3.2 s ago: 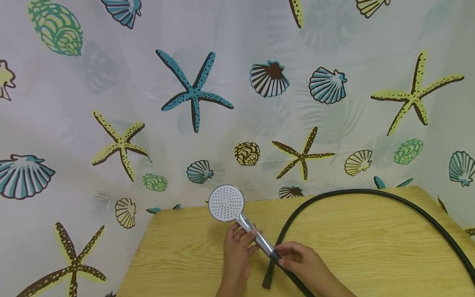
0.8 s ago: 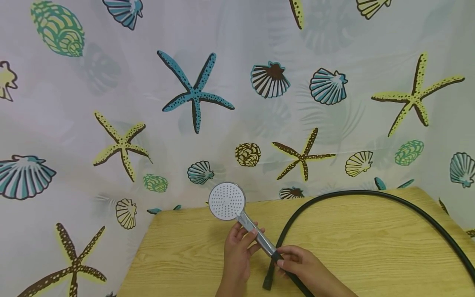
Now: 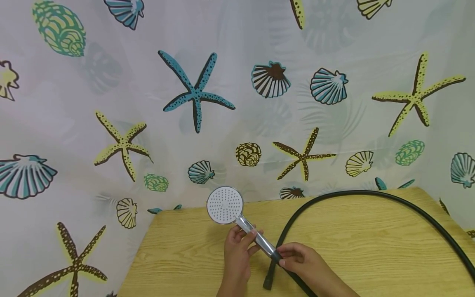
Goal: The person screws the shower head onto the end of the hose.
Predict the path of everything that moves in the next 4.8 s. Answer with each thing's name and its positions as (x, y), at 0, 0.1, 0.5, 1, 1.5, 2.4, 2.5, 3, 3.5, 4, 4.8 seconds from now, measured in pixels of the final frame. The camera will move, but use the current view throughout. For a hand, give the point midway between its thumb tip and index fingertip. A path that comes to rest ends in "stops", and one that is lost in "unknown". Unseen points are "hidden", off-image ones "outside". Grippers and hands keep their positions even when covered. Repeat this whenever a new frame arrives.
chrome shower head: (235, 215) (235, 215) (235, 216) (235, 216) (237, 214) (238, 211) (239, 211) (240, 209) (240, 208) (238, 208) (235, 209)

